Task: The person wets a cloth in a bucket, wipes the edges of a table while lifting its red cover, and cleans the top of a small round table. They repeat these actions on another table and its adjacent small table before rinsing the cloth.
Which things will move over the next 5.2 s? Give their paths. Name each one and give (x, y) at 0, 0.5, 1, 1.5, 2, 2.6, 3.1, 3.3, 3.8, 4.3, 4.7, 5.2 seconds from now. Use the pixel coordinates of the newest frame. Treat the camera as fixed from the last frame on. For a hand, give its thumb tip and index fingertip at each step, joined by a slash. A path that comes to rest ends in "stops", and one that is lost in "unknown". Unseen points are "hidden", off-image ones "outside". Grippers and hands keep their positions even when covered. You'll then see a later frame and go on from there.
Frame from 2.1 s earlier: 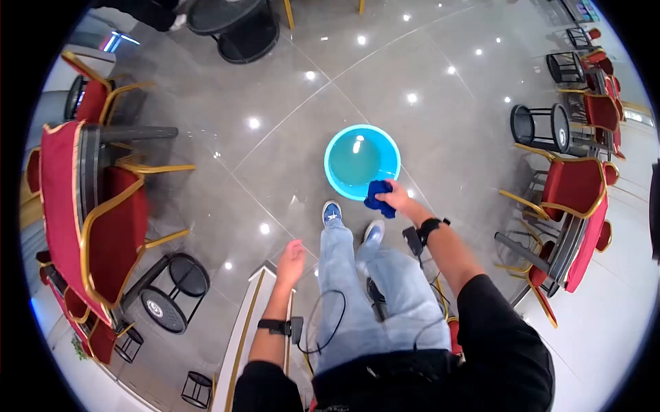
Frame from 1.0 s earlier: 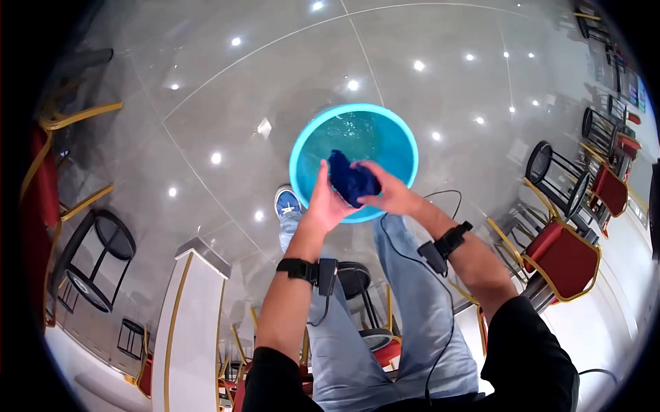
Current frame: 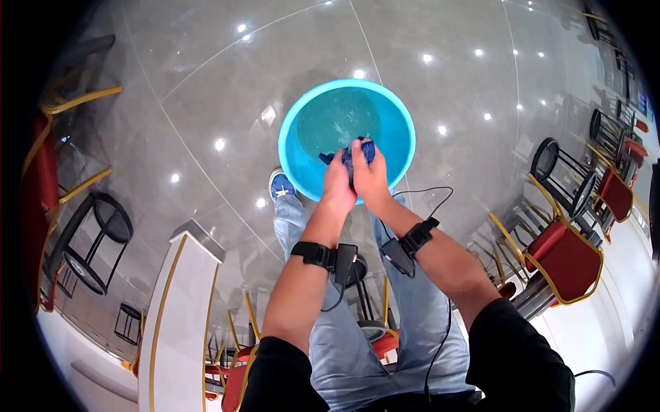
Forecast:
blue cleaning cloth: (353, 157) (349, 156) (361, 171) (345, 188) (351, 158) (318, 183) (319, 209) (318, 231) (232, 353) outside (284, 381) (305, 397)
turquoise plastic bucket: (346, 140) (346, 140) (346, 140) (346, 140) (346, 140) (346, 140) (348, 144) (348, 144) (336, 167) (303, 207) (244, 205) (214, 214)
left hand: (337, 146)/(351, 146) (354, 158)/(344, 155) (357, 169)/(342, 152) (348, 144)/(359, 159) (345, 154)/(342, 158) (305, 179)/(303, 184) (299, 213)/(306, 207) (295, 234)/(304, 230) (247, 371)/(248, 354) outside/(316, 408) (302, 393)/(304, 386) (308, 401)/(311, 397)
right hand: (350, 146)/(352, 154) (350, 152)/(340, 158) (351, 137)/(343, 152) (347, 181)/(340, 176) (347, 148)/(339, 154) (422, 146)/(420, 142) (416, 151)/(400, 154) (408, 178)/(400, 187) (372, 157)/(370, 172) (265, 227)/(279, 221) (228, 237)/(234, 230) (204, 256)/(208, 251)

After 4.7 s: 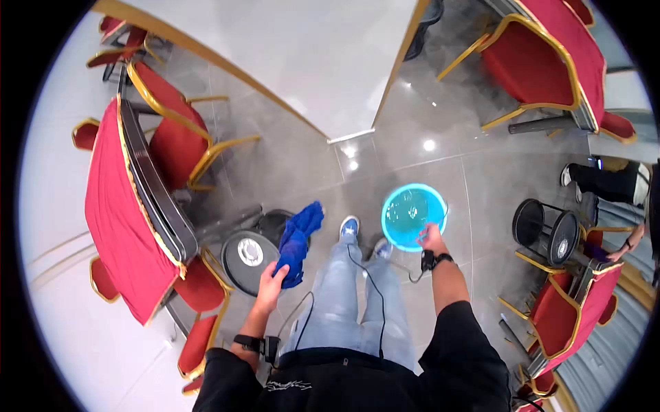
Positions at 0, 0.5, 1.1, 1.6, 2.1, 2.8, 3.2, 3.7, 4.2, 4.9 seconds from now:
blue cleaning cloth: (297, 242) (287, 272) (122, 143) outside outside outside hidden hidden outside outside
turquoise plastic bucket: (415, 217) (408, 188) (390, 192) (390, 192) (390, 192) (390, 192) hidden hidden hidden hidden
red table cover with gold fringe: (111, 24) (111, 24) (111, 24) (111, 24) (111, 24) (111, 24) (111, 24) (111, 24) outside outside
left hand: (286, 266)/(288, 264) (281, 276)/(284, 278) (124, 135)/(128, 138) (69, 125)/(64, 126) (101, 158)/(113, 169) (79, 94)/(80, 101) (99, 37)/(100, 39) outside outside (124, 14)/(126, 11)
right hand: (426, 223)/(424, 224) (420, 201)/(420, 204) (112, 117)/(123, 121) outside outside unknown

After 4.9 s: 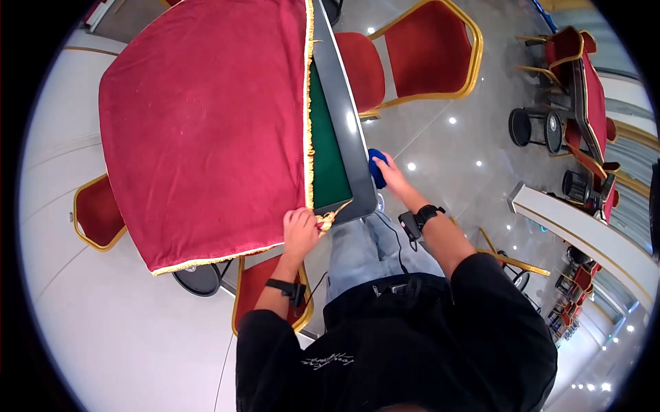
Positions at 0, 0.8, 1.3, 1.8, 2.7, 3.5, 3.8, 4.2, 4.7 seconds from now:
blue cleaning cloth: (377, 168) (335, 73) outside (308, 51) (340, 68) outside (338, 45) (376, 177) (366, 125)
red table cover with gold fringe: (206, 134) (206, 96) (204, 71) (197, 89) (200, 74) (200, 63) (196, 77) (202, 86) (204, 70)
left hand: (315, 225)/(315, 217) (293, 79)/(282, 62) (276, 91)/(265, 72) (273, 90)/(258, 72) (273, 91)/(257, 75) (276, 90)/(260, 74) (276, 89)/(262, 70) stops
right hand: (375, 158)/(377, 153) (323, 82)/(349, 58) outside (323, 71)/(310, 57) (335, 75)/(347, 55) outside (338, 35)/(333, 50) (374, 175)/(369, 187) (362, 111)/(357, 127)

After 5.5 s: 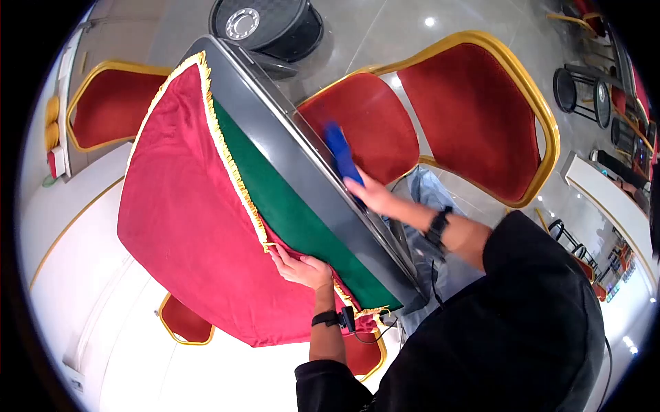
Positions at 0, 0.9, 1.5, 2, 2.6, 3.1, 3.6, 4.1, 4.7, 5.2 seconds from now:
blue cleaning cloth: (341, 157) (347, 159) (223, 35) (334, 158) (408, 250) (392, 221) (360, 181) (340, 153) (334, 126) (312, 115)
red table cover with gold fringe: (196, 227) (197, 210) (188, 208) (208, 219) (240, 249) (245, 237) (225, 220) (212, 207) (207, 218) (191, 174)
dark grey table drawer: (335, 170) (335, 170) (335, 170) (335, 170) (335, 170) (335, 170) (335, 170) (332, 189) (345, 170) (355, 183)
right hand: (346, 181)/(346, 165) (344, 186)/(342, 162) (221, 24)/(212, 32) (337, 167)/(324, 156) (406, 267)/(406, 246) (390, 249)/(394, 223) (364, 213)/(361, 177) (352, 195)/(342, 157) (340, 162)/(333, 141) (320, 177)/(324, 175)

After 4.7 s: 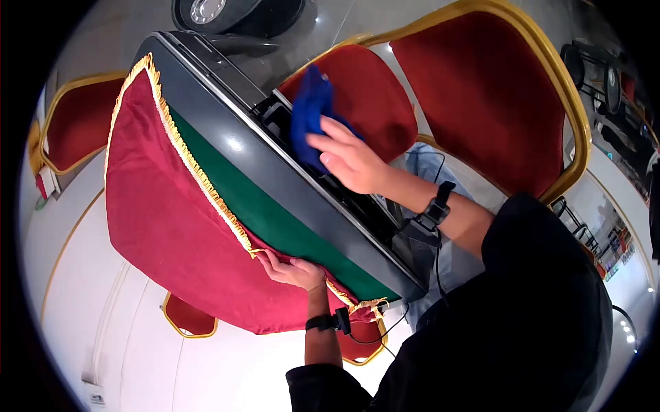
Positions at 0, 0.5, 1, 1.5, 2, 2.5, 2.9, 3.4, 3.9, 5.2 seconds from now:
blue cleaning cloth: (311, 118) (286, 104) (336, 173) (375, 212) (363, 180) (280, 156) (281, 134) (279, 140) (364, 221) (346, 188)
red table cover with gold fringe: (186, 232) (160, 192) (170, 246) (187, 257) (186, 263) (183, 263) (181, 259) (183, 254) (188, 265) (182, 261)
dark grey table drawer: (330, 167) (342, 182) (342, 182) (342, 182) (342, 182) (342, 182) (342, 182) (342, 182) (342, 182) (331, 179)
right hand: (322, 162)/(311, 137) (301, 177)/(306, 172) (295, 154)/(295, 143) (399, 243)/(388, 231) (383, 224)/(384, 218) (298, 141)/(280, 134) (280, 115)/(264, 135) (281, 126)/(271, 141) (355, 203)/(355, 219) (340, 170)/(325, 172)

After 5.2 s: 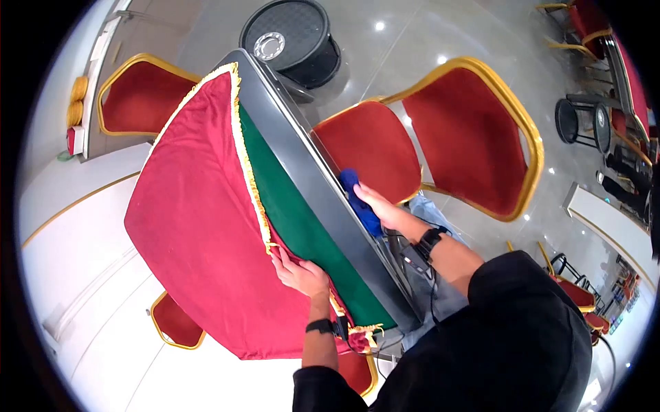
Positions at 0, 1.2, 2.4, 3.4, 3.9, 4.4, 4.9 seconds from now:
blue cleaning cloth: (359, 201) (433, 306) (258, 66) hidden hidden (643, 138) hidden
red table cover with gold fringe: (206, 232) (225, 261) (245, 259) (250, 266) stops
left hand: (301, 262)/(279, 249) (312, 266)/(288, 269) (414, 336)/(406, 331) (503, 332)/(494, 327) (574, 262)/(568, 257) (595, 201)/(592, 186) (598, 75)/(591, 66)
right hand: (357, 183)/(344, 188) (426, 297)/(423, 295) (227, 54)/(230, 40) unknown

